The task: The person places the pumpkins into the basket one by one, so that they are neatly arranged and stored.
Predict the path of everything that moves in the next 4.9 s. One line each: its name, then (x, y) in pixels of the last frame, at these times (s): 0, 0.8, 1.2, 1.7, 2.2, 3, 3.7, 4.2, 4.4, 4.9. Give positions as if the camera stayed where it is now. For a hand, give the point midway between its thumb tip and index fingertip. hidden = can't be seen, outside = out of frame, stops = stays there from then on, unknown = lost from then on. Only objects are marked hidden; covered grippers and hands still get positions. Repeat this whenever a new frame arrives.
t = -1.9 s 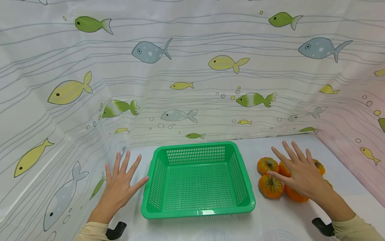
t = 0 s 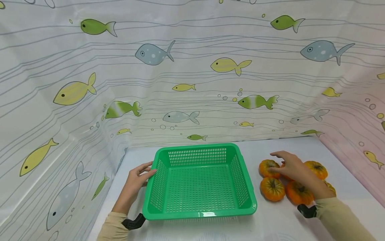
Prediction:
small orange pumpkin: (269, 169) (269, 168) (269, 167) (269, 164) (268, 163) (256, 156) (233, 151) (216, 151) (208, 152) (198, 157)
right hand: (266, 164) (263, 168) (263, 166) (264, 163) (263, 161) (252, 154) (229, 150) (210, 151) (203, 152) (191, 157)

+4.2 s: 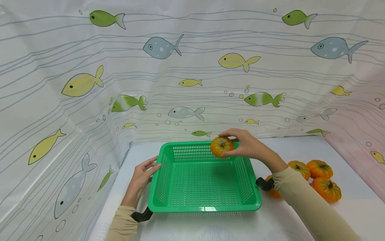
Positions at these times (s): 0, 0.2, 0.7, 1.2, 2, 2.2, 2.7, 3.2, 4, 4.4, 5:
small orange pumpkin: (222, 147) (215, 148) (204, 153) (192, 160) (185, 164) (186, 165) stops
right hand: (216, 147) (209, 148) (197, 153) (185, 161) (179, 165) (179, 166) (179, 167) (180, 167) (180, 165) (181, 158) (184, 158)

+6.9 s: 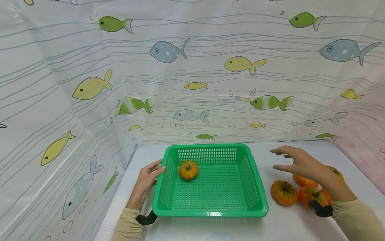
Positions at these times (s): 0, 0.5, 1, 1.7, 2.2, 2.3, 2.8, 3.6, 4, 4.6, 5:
small orange pumpkin: (306, 177) (306, 177) (306, 177) (306, 176) (305, 174) (304, 173) (298, 168) (277, 159) (265, 156) (247, 155) (236, 156)
right hand: (269, 161) (291, 170) (299, 173) (300, 175) (298, 173) (297, 172) (290, 167) (271, 158) (258, 156) (240, 156) (230, 157)

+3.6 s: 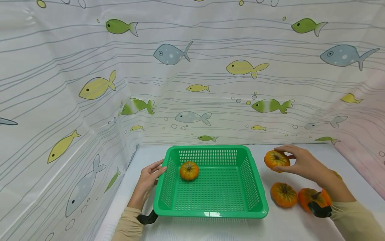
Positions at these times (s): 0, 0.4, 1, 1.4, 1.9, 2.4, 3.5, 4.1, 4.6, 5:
small orange pumpkin: (277, 161) (265, 158) (247, 157) (236, 158) (225, 159) (216, 161) (207, 167) (206, 170) stops
right hand: (271, 160) (258, 158) (241, 158) (230, 158) (218, 161) (209, 163) (201, 169) (200, 173) stops

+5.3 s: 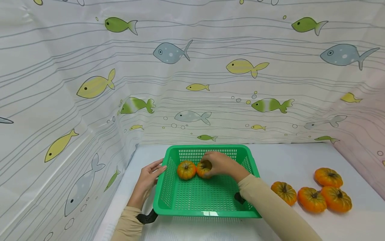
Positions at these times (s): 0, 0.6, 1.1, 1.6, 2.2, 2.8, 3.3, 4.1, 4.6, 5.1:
right hand: (199, 171) (198, 172) (199, 171) (199, 170) (200, 159) (215, 152) (231, 154) (284, 159) (314, 168) (330, 172)

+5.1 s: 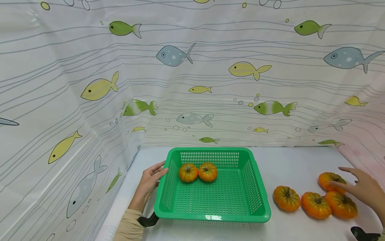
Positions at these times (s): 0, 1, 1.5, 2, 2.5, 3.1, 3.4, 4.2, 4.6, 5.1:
small orange pumpkin: (332, 182) (332, 182) (329, 177) (316, 170) (300, 165) (279, 159) (265, 156) (238, 157) (229, 159) (226, 166)
right hand: (334, 176) (335, 182) (332, 175) (317, 168) (299, 163) (278, 157) (264, 154) (235, 154) (225, 157) (221, 165)

